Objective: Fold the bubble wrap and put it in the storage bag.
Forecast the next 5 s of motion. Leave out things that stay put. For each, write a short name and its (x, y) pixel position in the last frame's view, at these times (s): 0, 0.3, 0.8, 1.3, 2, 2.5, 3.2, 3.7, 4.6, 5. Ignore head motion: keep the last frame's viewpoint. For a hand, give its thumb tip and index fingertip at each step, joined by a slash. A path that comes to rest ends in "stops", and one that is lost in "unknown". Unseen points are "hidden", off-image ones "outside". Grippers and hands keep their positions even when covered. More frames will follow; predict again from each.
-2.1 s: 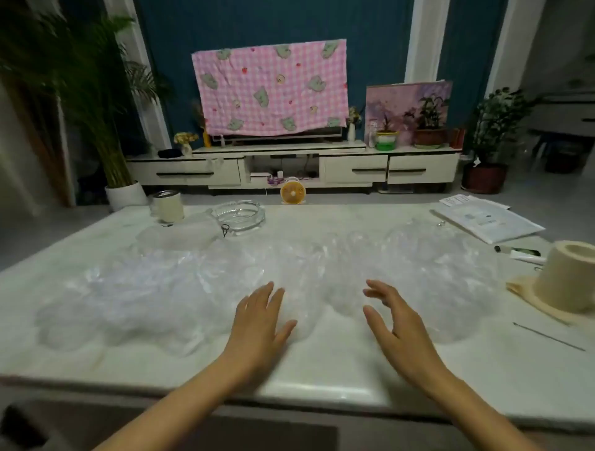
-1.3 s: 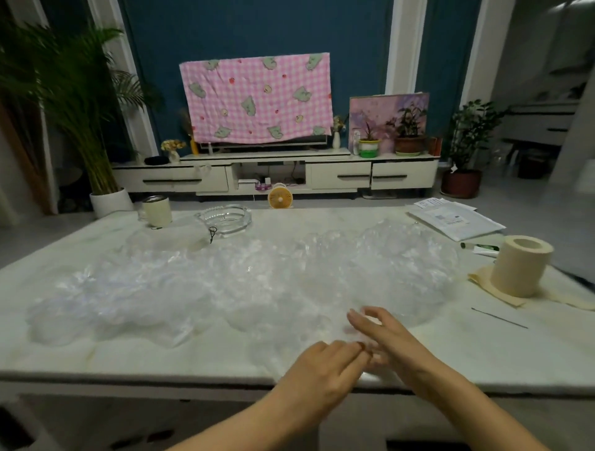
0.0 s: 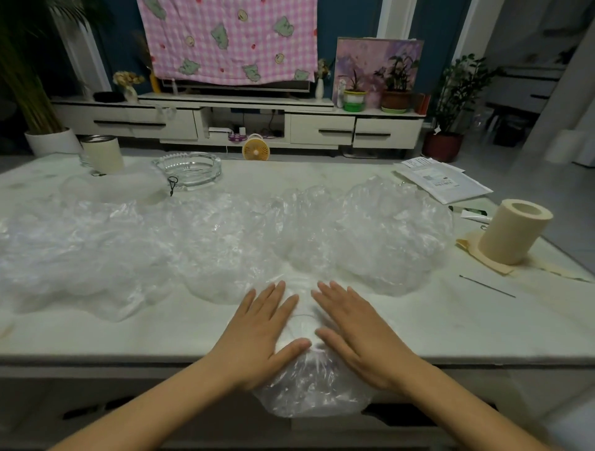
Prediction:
clear plastic wrap piece: (307, 358) (311, 347) (318, 327) (315, 324) (310, 321) (317, 322) (296, 322) (330, 367) (303, 355) (295, 354)
left hand: (303, 343)/(298, 283) (297, 332)/(277, 278) (293, 370)/(303, 328) (263, 287)/(249, 314) (307, 314)/(311, 271) (305, 325)/(306, 274) (250, 305)/(242, 311) (292, 325)/(299, 296) (274, 287)/(288, 296) (293, 317)/(291, 315)
right hand: (317, 328)/(307, 284) (345, 433)/(312, 344) (368, 310)/(359, 317) (365, 287)/(372, 289) (317, 321)/(302, 280) (337, 333)/(331, 284) (334, 313)/(333, 281) (293, 319)/(282, 280) (305, 290)/(286, 281) (329, 291)/(298, 279)

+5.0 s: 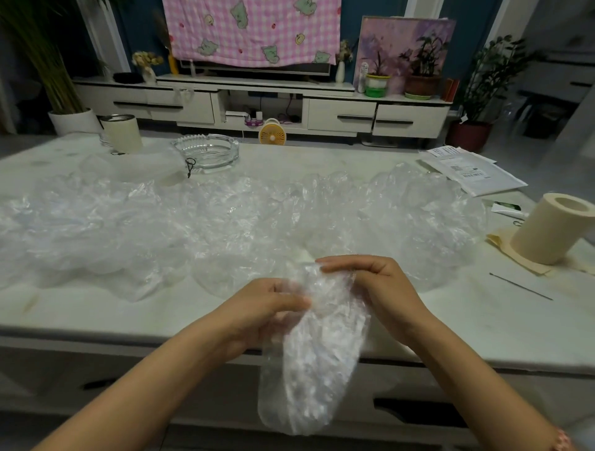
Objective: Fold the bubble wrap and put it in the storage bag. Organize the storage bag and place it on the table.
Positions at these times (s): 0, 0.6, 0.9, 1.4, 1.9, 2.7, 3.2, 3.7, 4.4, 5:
clear plastic wrap piece: (314, 346) (311, 336) (317, 330) (310, 318) (317, 304) (308, 301) (297, 307) (230, 263) (215, 178) (252, 171)
translucent drawstring storage bag: (133, 167) (133, 167) (133, 167) (133, 167) (133, 167) (133, 167) (133, 167) (133, 167) (97, 159) (108, 178)
left hand: (313, 307)/(311, 305) (310, 287)/(311, 285) (286, 270)/(318, 284) (305, 282)/(307, 283) (306, 294)/(308, 282) (294, 285)/(296, 276) (293, 260)/(301, 263) (213, 224)/(229, 236) (159, 143)/(167, 140) (171, 155)/(163, 150)
right hand: (351, 282)/(319, 268) (316, 292)/(309, 280) (326, 305)/(317, 295) (328, 280)/(314, 274) (328, 291)/(322, 279) (350, 306)/(317, 298) (293, 307)/(296, 308) (234, 245)/(225, 247) (218, 174)/(226, 159) (257, 171)/(258, 160)

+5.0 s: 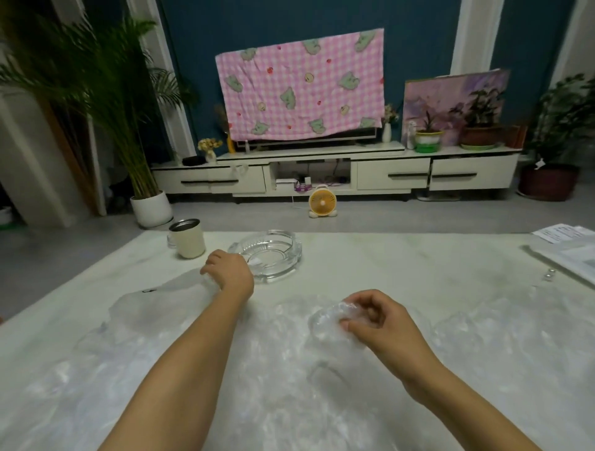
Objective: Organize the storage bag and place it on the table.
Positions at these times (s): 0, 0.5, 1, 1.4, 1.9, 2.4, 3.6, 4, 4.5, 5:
clear plastic wrap piece: (335, 323) (326, 331) (313, 309) (303, 325) outside outside hidden hidden hidden hidden
translucent drawstring storage bag: (167, 302) (156, 299) (156, 293) (257, 252) (474, 421) outside outside outside outside outside
pile of clear plastic wrap: (521, 367) (521, 367) (521, 367) (521, 367) (521, 367) (521, 367) (521, 367) (521, 367) (536, 370) (425, 340)
left hand: (231, 270)/(222, 262) (226, 294)/(193, 286) (185, 255)/(191, 253) (222, 258)/(232, 251) outside/(433, 438) unknown
right hand: (342, 323)/(341, 307) (332, 333)/(330, 317) (315, 308)/(309, 298) (298, 307)/(294, 295) outside outside outside outside outside outside

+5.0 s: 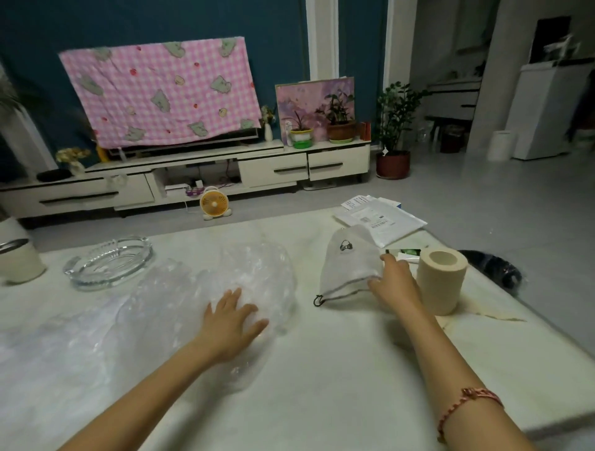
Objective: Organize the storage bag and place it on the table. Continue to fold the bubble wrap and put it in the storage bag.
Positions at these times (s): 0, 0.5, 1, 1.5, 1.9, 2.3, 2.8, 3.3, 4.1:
clear plastic wrap piece: hidden (281, 287) (279, 285) (322, 289) (346, 401) (347, 424) (322, 434) outside (335, 418)
pile of clear plastic wrap: (218, 298) (210, 329) stops
left hand: (271, 316)/(257, 304) (288, 306)/(288, 306) (277, 296)/(288, 287) (281, 256)/(288, 256) (258, 353)/(270, 330) (337, 418)/(322, 389) outside/(320, 376) outside (305, 415)/(300, 422)
right hand: (372, 277)/(380, 259) (355, 294)/(361, 274) (344, 327)/(337, 319) (325, 275)/(328, 273) (337, 353)/(345, 356) (349, 346)/(342, 330) (332, 434)/(325, 368) outside/(338, 414) outside/(351, 421)

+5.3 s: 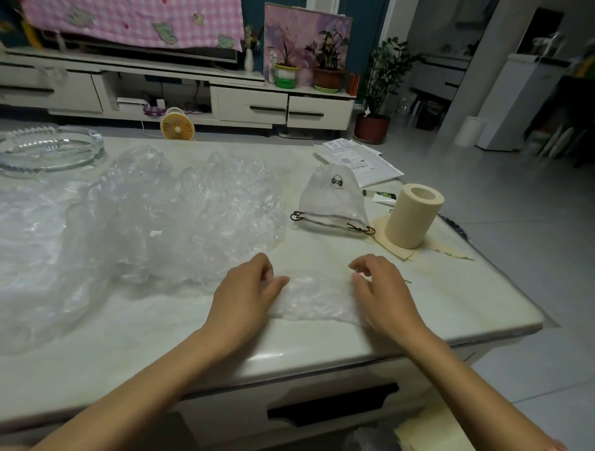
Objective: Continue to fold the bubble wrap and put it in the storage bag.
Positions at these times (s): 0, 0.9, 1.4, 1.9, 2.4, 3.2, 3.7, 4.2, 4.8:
clear plastic wrap piece: (316, 298) (295, 295) (289, 339) (292, 340) (289, 336) (287, 309) (286, 314) (288, 309) (308, 292)
left hand: (285, 272)/(268, 282) (278, 257)/(282, 268) (291, 285)/(295, 279) (295, 293)/(304, 302) (285, 300)/(291, 301) (274, 286)/(280, 287) (284, 301)/(292, 305) (283, 290)/(284, 278) (308, 269)/(325, 283)
right hand: (354, 272)/(348, 261) (293, 289)/(301, 287) (280, 288)/(274, 281) (312, 291)/(295, 296) (297, 302)/(290, 294) (290, 297)/(284, 288) (306, 312)/(284, 319) (289, 310)/(289, 297) (313, 290)/(308, 284)

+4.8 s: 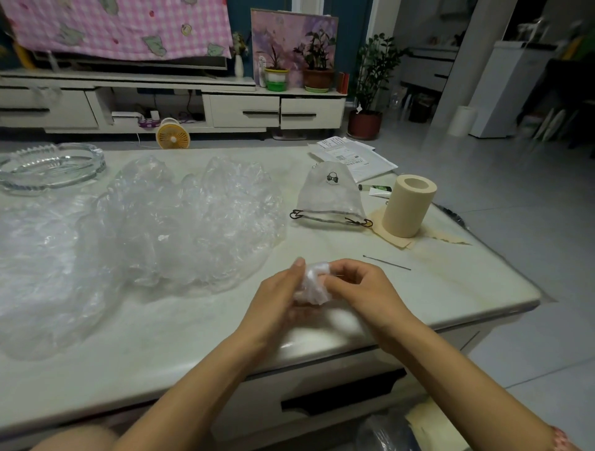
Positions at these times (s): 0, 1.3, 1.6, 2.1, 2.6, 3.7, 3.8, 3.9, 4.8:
translucent drawstring storage bag: (330, 194) (357, 204) (361, 207) (347, 199) (344, 207) stops
clear plastic wrap piece: (313, 284) (367, 210) hidden hidden hidden hidden hidden hidden hidden
clear plastic wrap piece: hidden hidden hidden (253, 224) (270, 222) (343, 305) (343, 299) (342, 298) (355, 305)
left hand: (312, 262)/(329, 274) (342, 219)/(358, 203) (332, 241)/(359, 228) (256, 269)/(251, 259) (272, 286)/(281, 273) (344, 304)/(337, 296) (348, 317)/(324, 273) (333, 325)/(319, 268) (368, 357)/(347, 329)
right hand: (318, 282)/(312, 276) (362, 223)/(374, 212) (358, 229)/(370, 205) (359, 223)/(361, 195) (304, 230)/(302, 247) (354, 276)/(349, 273) (356, 277)/(358, 257) (367, 282)/(373, 254) (379, 272)/(366, 264)

